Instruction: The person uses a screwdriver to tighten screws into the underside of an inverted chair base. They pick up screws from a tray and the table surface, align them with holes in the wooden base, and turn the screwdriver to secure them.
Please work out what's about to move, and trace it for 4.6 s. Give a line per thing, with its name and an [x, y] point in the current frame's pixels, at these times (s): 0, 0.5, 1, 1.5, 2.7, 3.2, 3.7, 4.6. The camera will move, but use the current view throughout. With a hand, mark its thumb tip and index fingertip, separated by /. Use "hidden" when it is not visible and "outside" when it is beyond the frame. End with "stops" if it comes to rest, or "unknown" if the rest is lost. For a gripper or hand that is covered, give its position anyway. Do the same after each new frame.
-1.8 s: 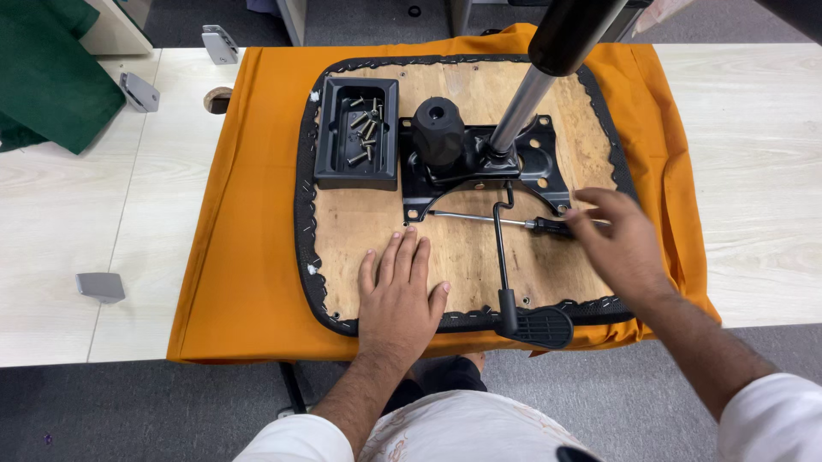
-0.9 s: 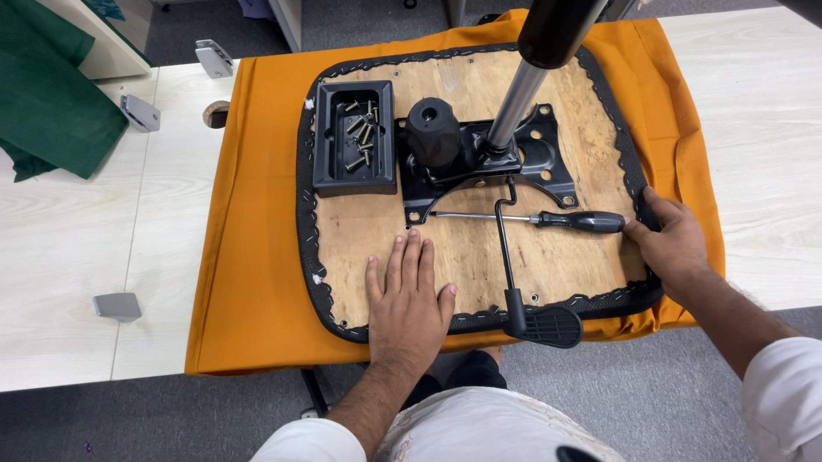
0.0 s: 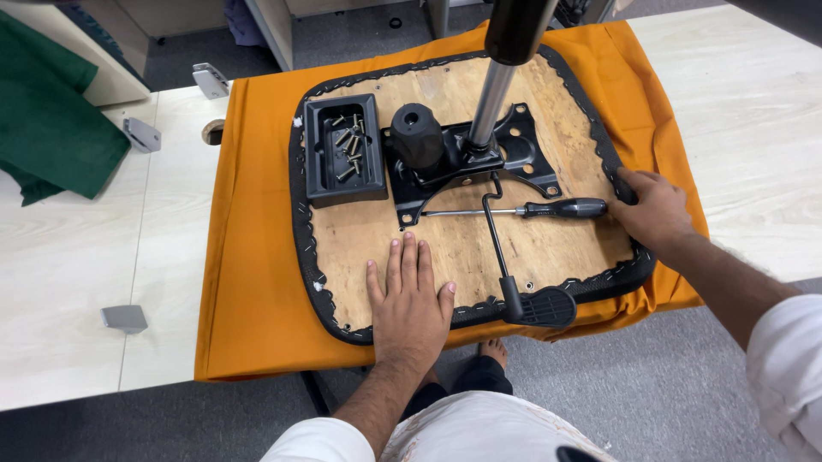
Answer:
black-handled screwdriver: [528, 209] [528, 209] [548, 222] [551, 223] [551, 231] [553, 225] stops
black plastic screw tray: [344, 149] [344, 149] [344, 149] [340, 153] [222, 132] [246, 149] [233, 152] [233, 152]
left hand: [450, 285]/[421, 242] [449, 281]/[421, 242] [385, 221]/[383, 196] [363, 209]/[358, 193] [227, 185]/[231, 164] [250, 164]/[250, 157] unknown
right hand: [608, 206]/[621, 169] [581, 214]/[573, 188] [593, 250]/[585, 222] [595, 254]/[590, 224] [591, 259]/[586, 231] [595, 256]/[590, 231] stops

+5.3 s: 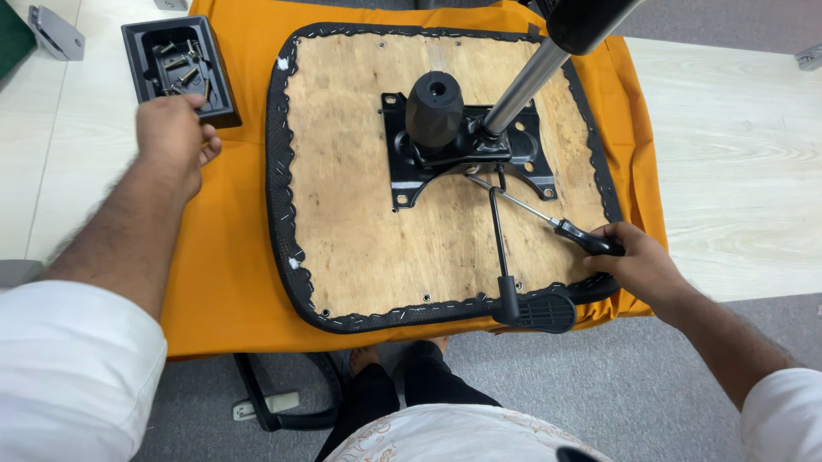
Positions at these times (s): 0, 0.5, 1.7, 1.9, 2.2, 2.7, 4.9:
black-handled screwdriver: [564, 228] [590, 241] [644, 212] [610, 247] [577, 265] [551, 251] [483, 204]
left hand: [182, 110]/[194, 98] [186, 95]/[189, 82] [352, 275]/[343, 254] [339, 289]/[332, 270] [352, 280]/[347, 263] [180, 58]/[176, 59] unknown
right hand: [584, 263]/[592, 244] [617, 279]/[621, 264] [699, 213]/[670, 198] [672, 227]/[661, 200] [596, 250]/[622, 184] [573, 245]/[589, 190] [515, 180]/[519, 137]

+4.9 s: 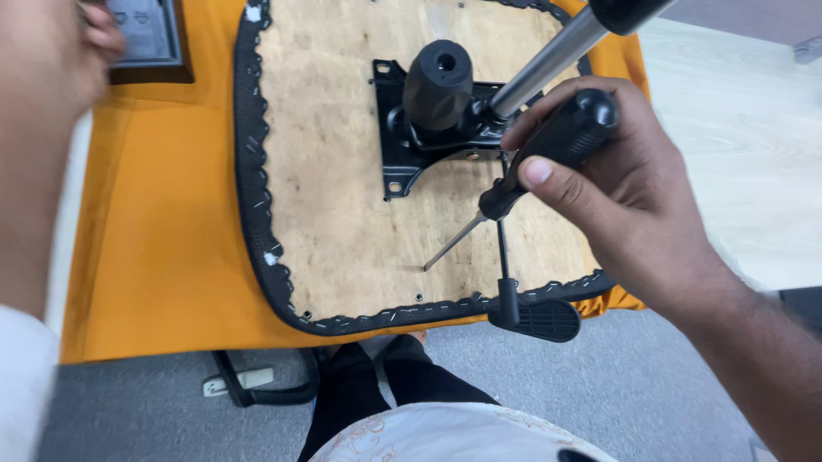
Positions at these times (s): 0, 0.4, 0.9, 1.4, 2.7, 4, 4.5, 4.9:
black-handled screwdriver: [496, 203] [576, 153] [618, 212] [629, 222] [492, 342] [309, 410] [311, 384] outside
silver screw: hidden hidden hidden [426, 228] [301, 315] [303, 319] [299, 319] [293, 314]
handful of silver screws: hidden [382, 183] [405, 189] [426, 194] [426, 194] hidden hidden hidden
right hand: [537, 177]/[546, 124] [665, 108]/[651, 100] [658, 166]/[671, 140] [644, 199]/[680, 146] [549, 298]/[595, 239] [266, 411]/[233, 306] [276, 392]/[238, 275] [279, 405]/[153, 375]

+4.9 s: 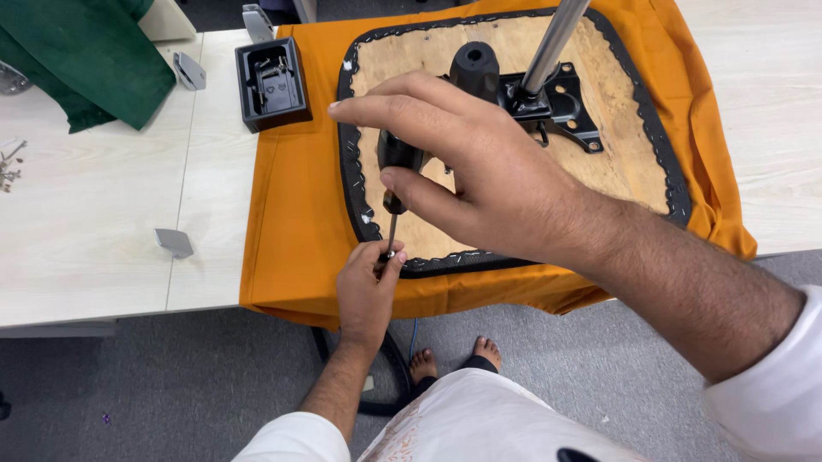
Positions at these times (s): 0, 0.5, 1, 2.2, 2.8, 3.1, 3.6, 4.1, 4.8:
black-handled screwdriver: [394, 201] [396, 187] [408, 208] [376, 189] [367, 165] [366, 158] [380, 195] [443, 137] [396, 164]
silver screw: [389, 255] [390, 256] [395, 262] [380, 240] [378, 242] [378, 241] [375, 245] [379, 248] [382, 249]
left hand: [403, 254]/[398, 247] [408, 259]/[399, 245] [414, 277]/[400, 257] [396, 238]/[389, 236] [389, 239]/[385, 235] [391, 240]/[386, 236] [388, 241]/[379, 241] [392, 250]/[387, 243] [392, 249]/[390, 240]
right hand: [384, 178]/[341, 114] [381, 194]/[348, 124] [386, 183]/[359, 128] [350, 158]/[313, 97] [348, 180]/[297, 100] [351, 174]/[302, 95] [358, 215]/[336, 151] [442, 100]/[442, 35] [399, 128]/[364, 59]

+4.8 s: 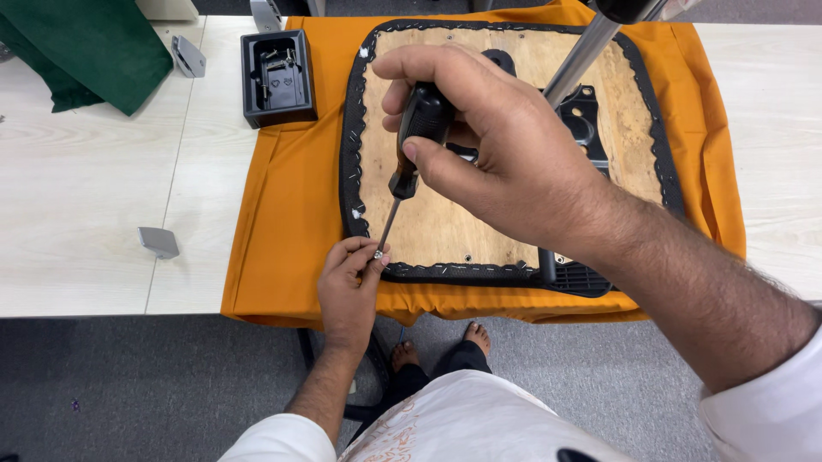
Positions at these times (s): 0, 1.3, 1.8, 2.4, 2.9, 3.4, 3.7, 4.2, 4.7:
black-handled screwdriver: [405, 182] [370, 191] [372, 181] [369, 189] [372, 176] [376, 185] [374, 183] [379, 187] [385, 176]
right hand: [410, 143]/[379, 67] [358, 177]/[307, 99] [350, 208]/[313, 119] [359, 201]/[291, 122] [349, 207]/[299, 98] [360, 195]/[321, 136] [354, 214]/[320, 136] [372, 215]/[332, 146] [360, 205]/[318, 127]

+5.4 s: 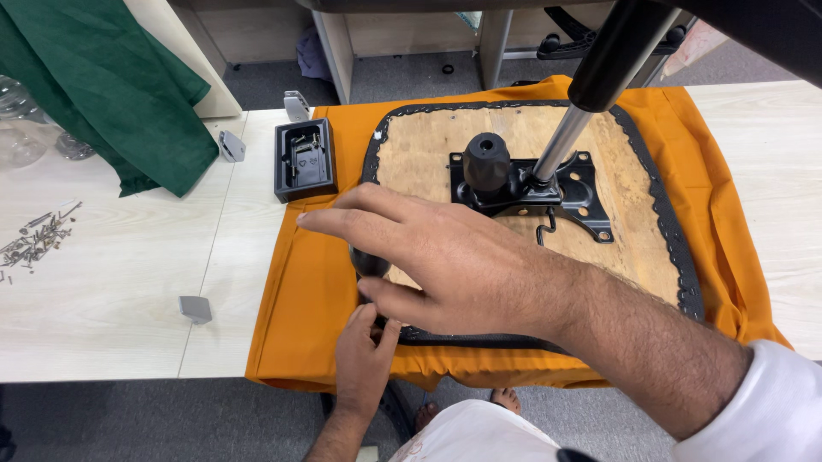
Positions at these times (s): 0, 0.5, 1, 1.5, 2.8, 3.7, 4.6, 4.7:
right hand: [358, 289]/[302, 213] [348, 294]/[308, 207] [347, 288]/[325, 220] [358, 283]/[321, 215] [353, 290]/[316, 224] [353, 293]/[312, 217] [361, 278]/[321, 218] [357, 282]/[327, 226]

